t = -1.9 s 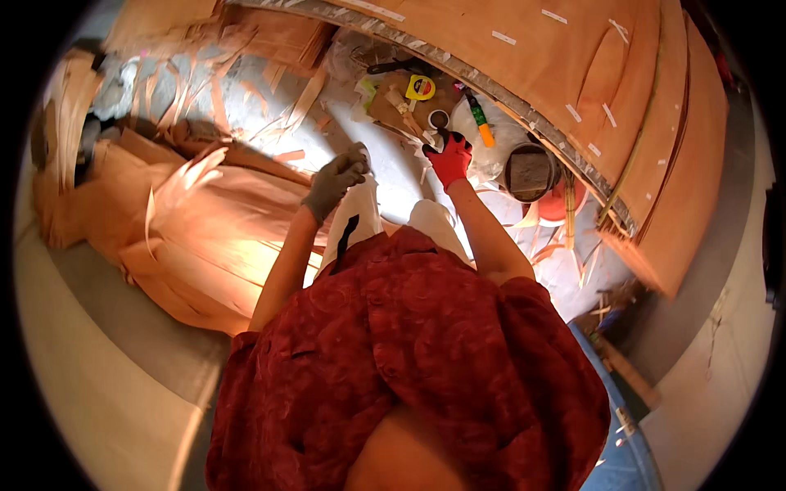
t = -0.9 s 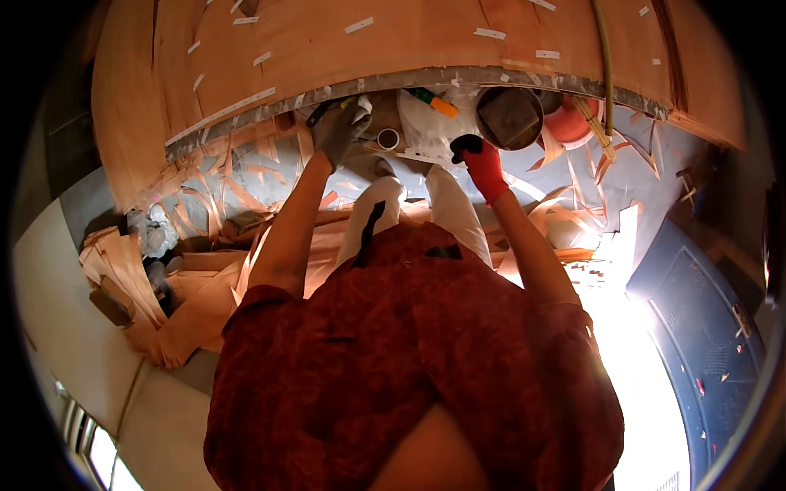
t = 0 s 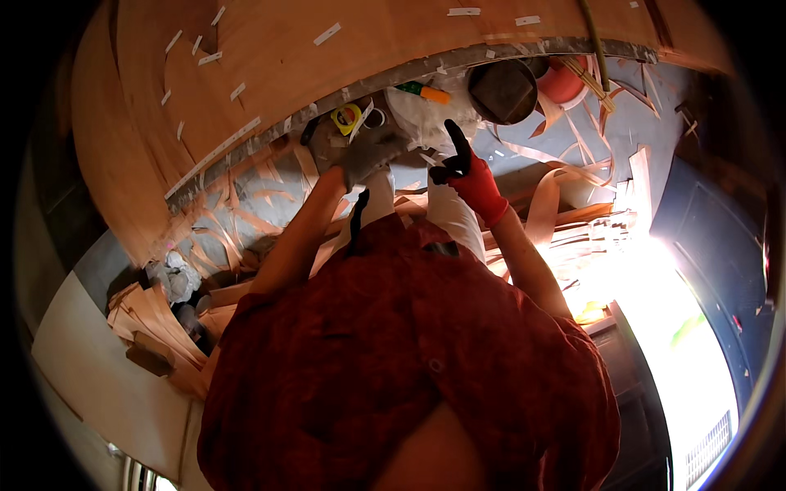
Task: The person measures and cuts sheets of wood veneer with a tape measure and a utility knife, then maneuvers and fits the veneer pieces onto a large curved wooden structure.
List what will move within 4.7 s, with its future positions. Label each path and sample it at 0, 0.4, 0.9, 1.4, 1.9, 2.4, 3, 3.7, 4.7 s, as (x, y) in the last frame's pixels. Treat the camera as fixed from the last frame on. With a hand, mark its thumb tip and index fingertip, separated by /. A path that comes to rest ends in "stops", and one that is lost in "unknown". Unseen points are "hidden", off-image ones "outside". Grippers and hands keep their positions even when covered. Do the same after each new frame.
long white paper tape strip: (425, 156) (452, 164) (504, 104) (478, 106) (352, 147) (286, 192) (265, 210) (346, 90) (358, 63)
left hand: (402, 143)/(407, 140) (445, 165)/(440, 171) (484, 101)/(483, 106) (433, 113)/(429, 122) (278, 161)/(282, 175) (268, 210)/(275, 212) (229, 230)/(227, 228) (344, 84)/(356, 88) outside
right hand: (438, 173)/(450, 126) (449, 184)/(455, 133) (527, 151)/(527, 142) (491, 136)/(491, 116) (428, 129)/(430, 104) (298, 207)/(267, 176) (295, 208)/(275, 192) (368, 62)/(371, 27) outside

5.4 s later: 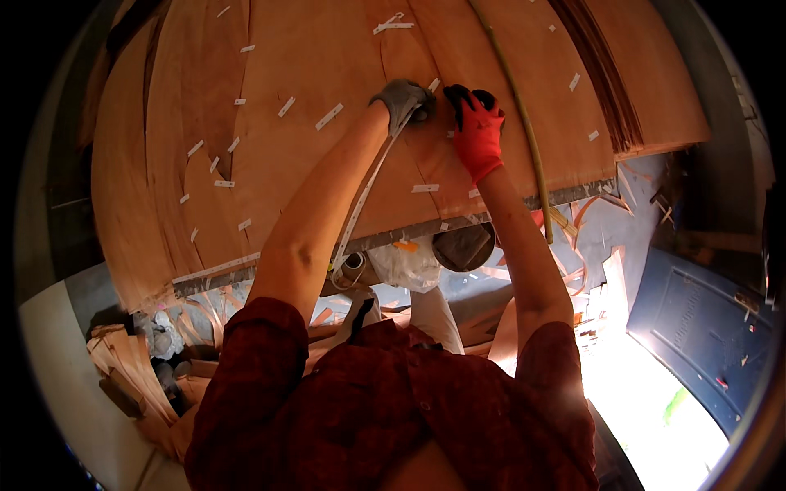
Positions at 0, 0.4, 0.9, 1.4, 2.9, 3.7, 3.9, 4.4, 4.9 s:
long white paper tape strip: (372, 178) (372, 176) (340, 171) (324, 177) (387, 222) (395, 162) (399, 154) (436, 133) (293, 214)
left hand: (430, 96)/(434, 99) (429, 93)/(430, 102) (376, 88)/(378, 96) (358, 109)/(351, 114) (453, 165)/(457, 170) (444, 126)/(448, 132) (450, 126)/(450, 134) (424, 138)/(425, 144) (320, 171)/(326, 176)
right hand: (459, 123)/(451, 93) (444, 101)/(437, 89) (441, 99)/(429, 83) (395, 108)/(386, 94) (478, 189)/(491, 162) (474, 176)/(471, 148) (468, 157)/(465, 130) (468, 157)/(454, 128) (468, 149)/(462, 126)

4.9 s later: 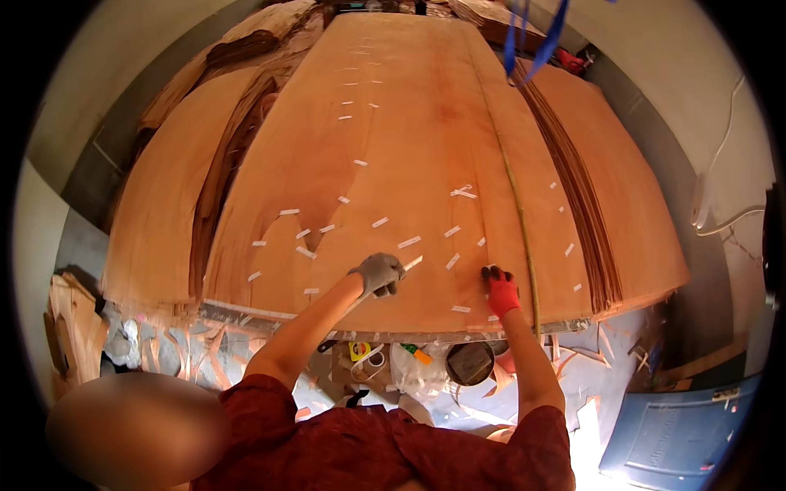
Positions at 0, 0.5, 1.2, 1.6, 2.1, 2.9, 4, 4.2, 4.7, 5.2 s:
long white paper tape strip: (368, 295) (320, 376) (312, 374) (316, 372) (305, 336) stops
large taped wood veneer sheet: (399, 153) (399, 153) (399, 153) (399, 153) (399, 153) (391, 186) (384, 191) (397, 199) (453, 226) (447, 238)
long thin bamboo pole: (506, 166) (506, 166) (506, 166) (506, 166) (506, 166) (502, 190) (348, 195) (357, 274) (351, 306) (344, 339)
left hand: (400, 272)/(401, 277) (335, 351)/(339, 351) (313, 348)/(319, 349) (323, 352)/(327, 349) (216, 316)/(200, 308) (206, 271)/(207, 271) (230, 228)/(234, 211) (312, 229)/(321, 198) (485, 270)/(488, 258) (497, 296)/(492, 292)
right hand: (490, 291)/(490, 274) (429, 353)/(435, 330) (347, 356)/(336, 336) (332, 353)/(321, 334) (450, 318)/(459, 293) (513, 320)/(515, 319) (373, 347)/(370, 338) (365, 346)/(358, 345) (358, 345)/(351, 340) (358, 358)/(350, 351)

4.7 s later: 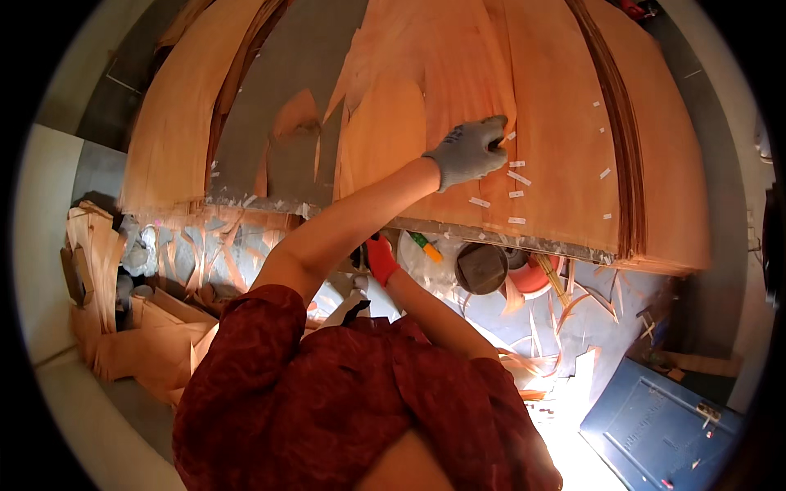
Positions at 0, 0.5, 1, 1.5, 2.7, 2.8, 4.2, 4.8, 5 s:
large taped wood veneer sheet: (473, 104) (468, 125) (451, 121) (446, 96) (582, 170) (587, 171) (720, 213) (710, 189) (704, 183)
long thin bamboo pole: (352, 187) (348, 222) (339, 222) (345, 223) (663, 203) (671, 207) (732, 297) (727, 290) (724, 284)
left hand: (504, 155)/(510, 144) (518, 197)/(512, 193) (335, 239)/(340, 240) (351, 255)/(362, 247) (548, 289)/(554, 292) (555, 285)/(562, 289) (642, 235)/(643, 234) (646, 239)/(645, 237) (647, 243)/(645, 242)
right hand: (361, 232)/(354, 226) (358, 246)/(351, 238) (349, 244)/(343, 234) (346, 176)/(387, 149) (673, 171)/(663, 166) (684, 176)/(673, 169) (740, 275)/(739, 267) (725, 263)/(726, 255) (721, 261)/(722, 254)

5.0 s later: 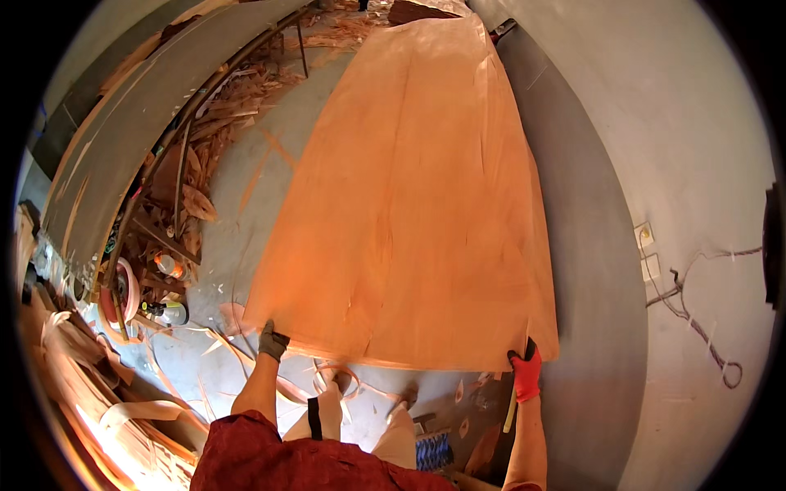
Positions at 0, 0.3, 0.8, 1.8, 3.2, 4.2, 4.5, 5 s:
large taped wood veneer sheet: (411, 196) (422, 208) (412, 234) (397, 275) (433, 313) (475, 276) stops
long thin bamboo pole: (511, 411) (511, 396) (507, 390) hidden (488, 395) (488, 381) (474, 381) (492, 390)
left hand: (273, 317)/(275, 316) (288, 326)/(289, 326) (291, 331)/(293, 339) (281, 334)/(279, 332) (401, 361)/(409, 344) (394, 360)/(401, 343) (391, 359)/(397, 342) (386, 360)/(391, 343)
right hand: (513, 356)/(522, 339) (509, 348)/(517, 335) (507, 349)/(513, 336) (500, 351)/(509, 340) (486, 354)/(494, 344) (475, 390)/(490, 382) (466, 391)/(465, 389) (483, 411)/(485, 408)

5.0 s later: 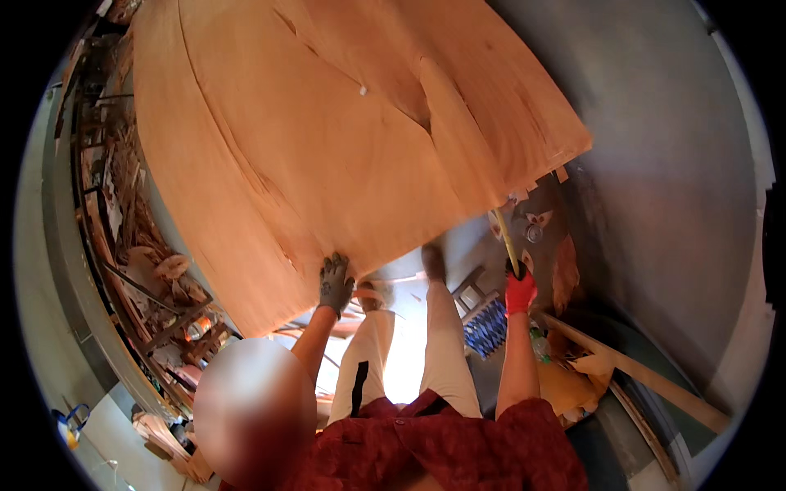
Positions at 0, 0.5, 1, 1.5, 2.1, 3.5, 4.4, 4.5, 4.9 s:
large taped wood veneer sheet: (344, 135) (344, 135) (344, 135) (344, 135) (344, 135) (360, 127) stops
long thin bamboo pole: (506, 239) (538, 217) (594, 73) (307, 120) (300, 143) stops
left hand: (352, 280)/(344, 257) (349, 279)/(343, 258) (349, 279)/(342, 258) (355, 276)/(350, 254) (353, 280)/(349, 261) (311, 62)/(305, 52) (306, 71)/(302, 54) (301, 60)/(287, 47) (324, 86)/(342, 73)
right hand: (510, 270)/(513, 262) (543, 258)/(549, 254) (608, 204)/(615, 196) (401, 258)/(402, 250) (413, 143)/(428, 110) (424, 132)/(419, 124) stops

